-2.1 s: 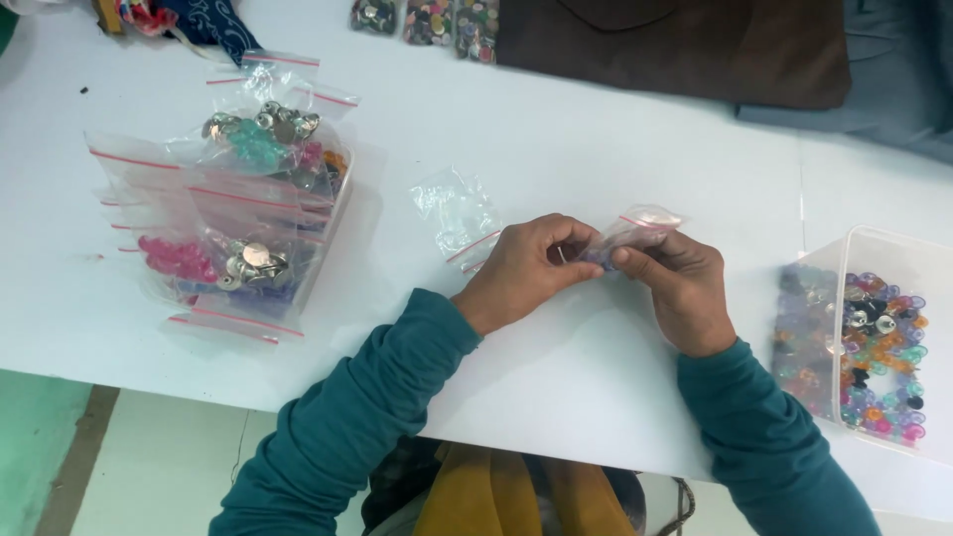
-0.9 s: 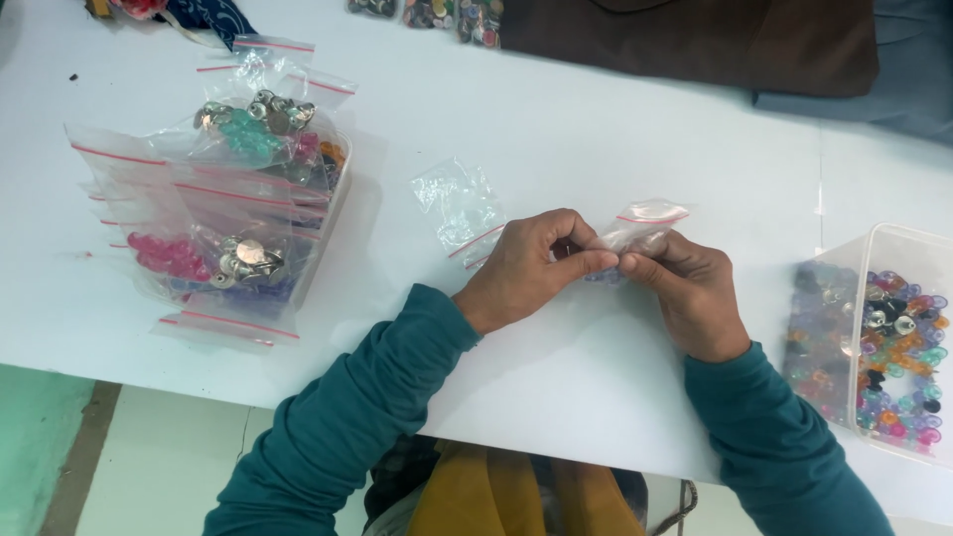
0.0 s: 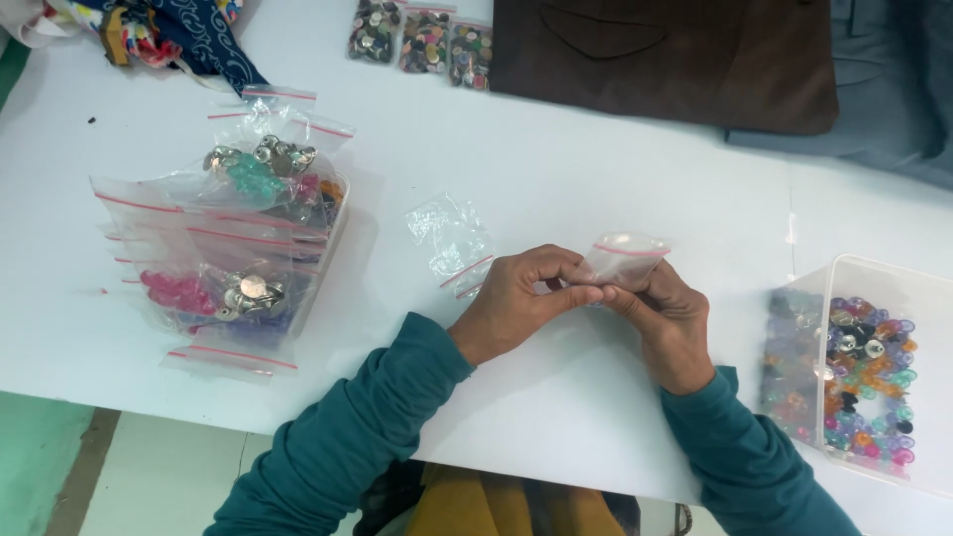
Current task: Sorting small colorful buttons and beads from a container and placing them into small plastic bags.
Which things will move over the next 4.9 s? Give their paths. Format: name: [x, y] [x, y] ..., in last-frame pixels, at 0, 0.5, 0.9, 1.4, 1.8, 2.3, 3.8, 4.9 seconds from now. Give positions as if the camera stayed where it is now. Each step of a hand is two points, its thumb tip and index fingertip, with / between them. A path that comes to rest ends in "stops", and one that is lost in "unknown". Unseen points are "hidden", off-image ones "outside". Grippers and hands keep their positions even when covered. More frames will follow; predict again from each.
small zip bag of purple buttons: [619, 265] [613, 278] [618, 275] [620, 280] [605, 259] [621, 262] [600, 288] [608, 297]
left hand: [599, 296]/[590, 290] [592, 294]/[588, 286] [603, 301]/[599, 293] [600, 313]/[589, 309] [591, 296]/[578, 291] [597, 292]/[586, 293] [597, 295]/[581, 299] [597, 296]/[597, 287]
right hand: [594, 289]/[596, 287] [590, 289]/[594, 289] [589, 295]/[595, 289] [591, 293]/[594, 289] [590, 291]/[595, 280] [601, 283]/[601, 284] [635, 279]/[632, 282] [621, 291]/[617, 289]

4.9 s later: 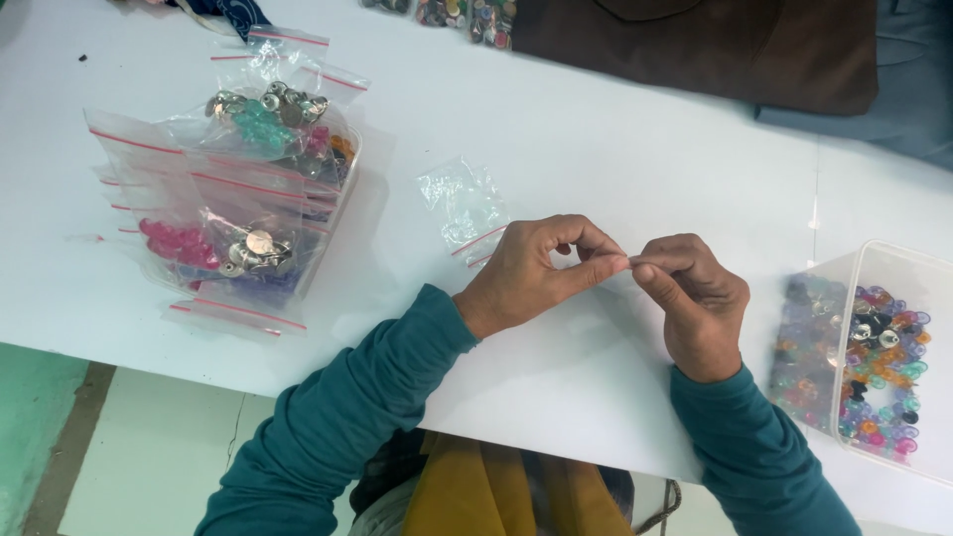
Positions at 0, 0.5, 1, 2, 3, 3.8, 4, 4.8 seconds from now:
small zip bag of purple buttons: [628, 270] [632, 268] [640, 246] [643, 251] [639, 254] [581, 166] [463, 122] [222, 146]
left hand: [620, 267]/[619, 259] [620, 261]/[619, 256] [607, 245]/[607, 241] [616, 252]/[610, 245] [615, 256]/[609, 252] [522, 152]/[533, 142] [549, 183]/[540, 161] [557, 187]/[555, 182]
right hand: [641, 264]/[637, 263] [652, 258]/[646, 255] [678, 248]/[677, 237] [671, 251]/[664, 243] [660, 261]/[669, 247] [634, 151]/[640, 165] [484, 76]/[485, 103] [255, 77]/[266, 52]

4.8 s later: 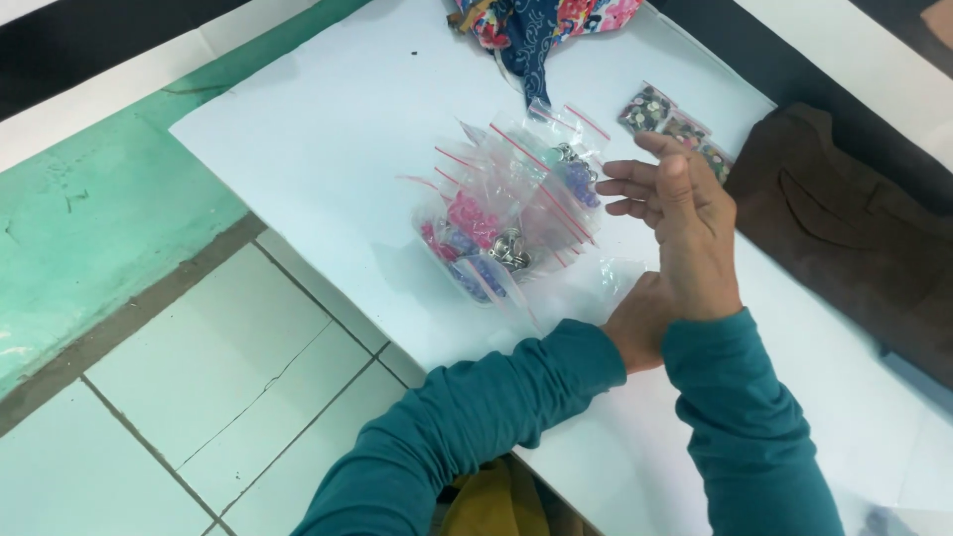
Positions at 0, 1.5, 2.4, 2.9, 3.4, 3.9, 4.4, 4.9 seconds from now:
left hand: [707, 319]/[699, 314] outside outside outside outside outside outside [759, 382]/[749, 376]
right hand: [681, 160]/[640, 136] outside outside outside outside outside outside [788, 432]/[795, 417]

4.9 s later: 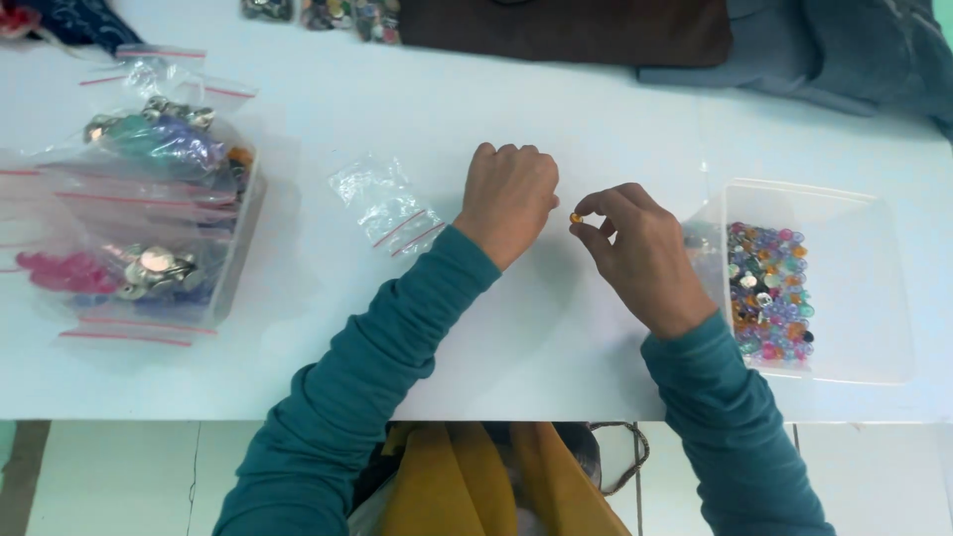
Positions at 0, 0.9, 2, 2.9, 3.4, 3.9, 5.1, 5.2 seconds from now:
left hand: [547, 196]/[536, 197] [748, 223]/[758, 231] [694, 171]/[706, 186] [521, 237]/[520, 237] [728, 287]/[728, 289] [757, 290]/[747, 311] [531, 272]/[522, 259] [533, 276]/[522, 264]
right hand: [584, 227]/[582, 209] [826, 257]/[815, 241] [794, 230]/[796, 218] [565, 239]/[560, 229] [794, 293]/[789, 283] [761, 299]/[765, 280] [589, 274]/[586, 261] [577, 271]/[577, 258]

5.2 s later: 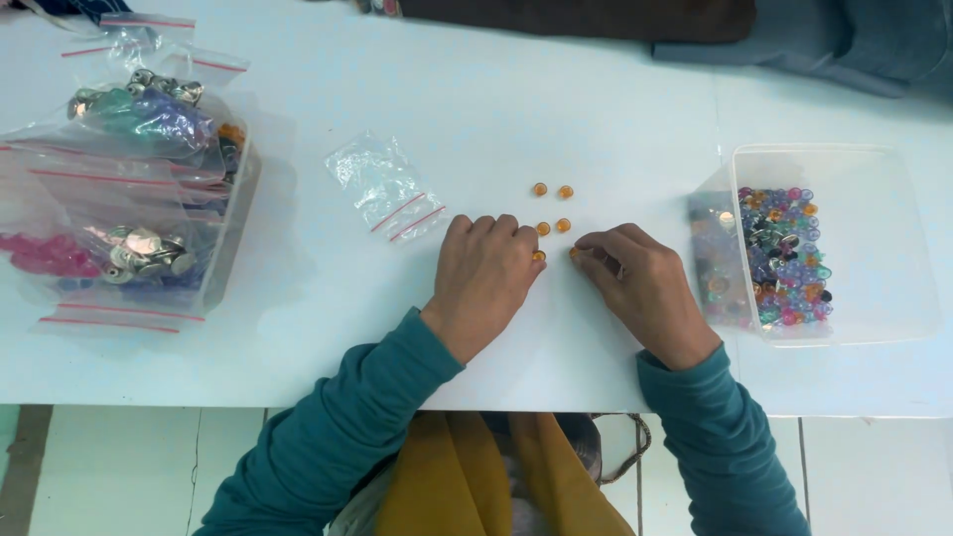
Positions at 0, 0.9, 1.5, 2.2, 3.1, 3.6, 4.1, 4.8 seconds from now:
orange button: hidden hidden hidden [577, 263] [550, 277] [537, 284] stops
orange button: hidden hidden hidden [657, 286] [594, 290] [565, 291] stops
left hand: [535, 262]/[525, 250] [793, 302]/[784, 280] [784, 261]/[779, 273] [574, 262]/[569, 258] [703, 286]/[688, 276] [798, 286]/[787, 283] [785, 285]/[769, 300] [814, 276]/[807, 250]
right hand: [582, 258]/[582, 244] [801, 292]/[806, 294] [784, 285]/[793, 255] [664, 301]/[671, 284] [780, 296]/[782, 288] [797, 294]/[804, 289] [797, 283]/[799, 277] [847, 268]/[862, 264]

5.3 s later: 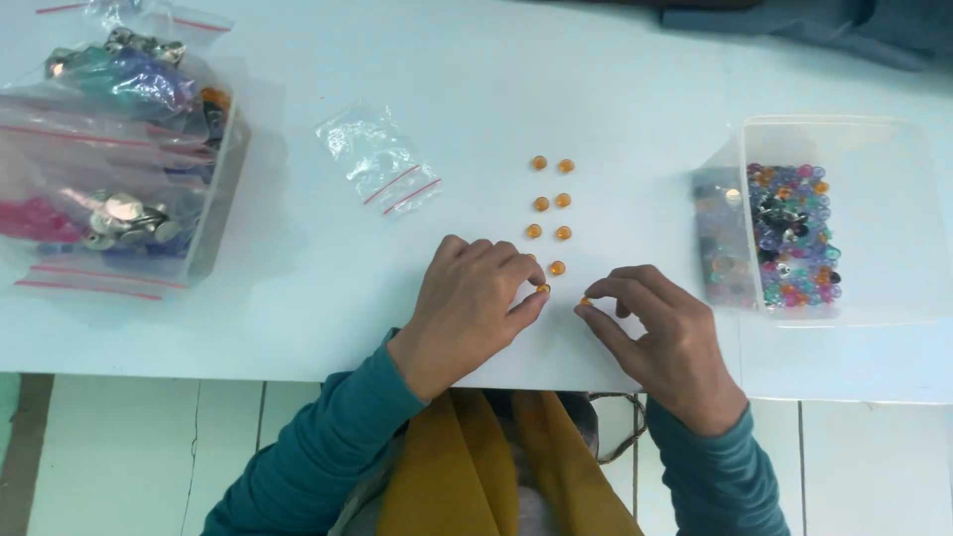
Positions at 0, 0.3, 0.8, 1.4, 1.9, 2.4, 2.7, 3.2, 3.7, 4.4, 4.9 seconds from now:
clear zip bag with red seal: [368, 152] [368, 152] [368, 152] [371, 151] [594, 123] [570, 147] [567, 146] [568, 163] [562, 165] [519, 113] [527, 126]
orange button: [566, 165] [566, 165] [566, 165] [566, 165] [566, 165] hidden hidden hidden hidden [571, 168] [574, 146]
orange button: [542, 289] [517, 298] stops
orange button: [585, 302] [543, 310] [549, 303] stops
left hand: [542, 296]/[537, 278] [516, 303]/[511, 289] [386, 217]/[378, 187] [410, 194]/[381, 146] [581, 120]/[570, 120] [567, 140]/[545, 155] [561, 139]/[543, 166] [578, 202]/[583, 115] [586, 197]/[583, 121] [554, 145]/[523, 81] [559, 159]/[533, 94]
right hand: [584, 310]/[589, 294] [548, 309]/[553, 297] [478, 202]/[476, 199] [410, 159]/[402, 155] [620, 127]/[621, 110] [578, 170]/[588, 159] [578, 170]/[579, 156] [577, 179]/[586, 181] [568, 176]/[568, 159] [570, 170]/[571, 145] [571, 153]/[573, 134]

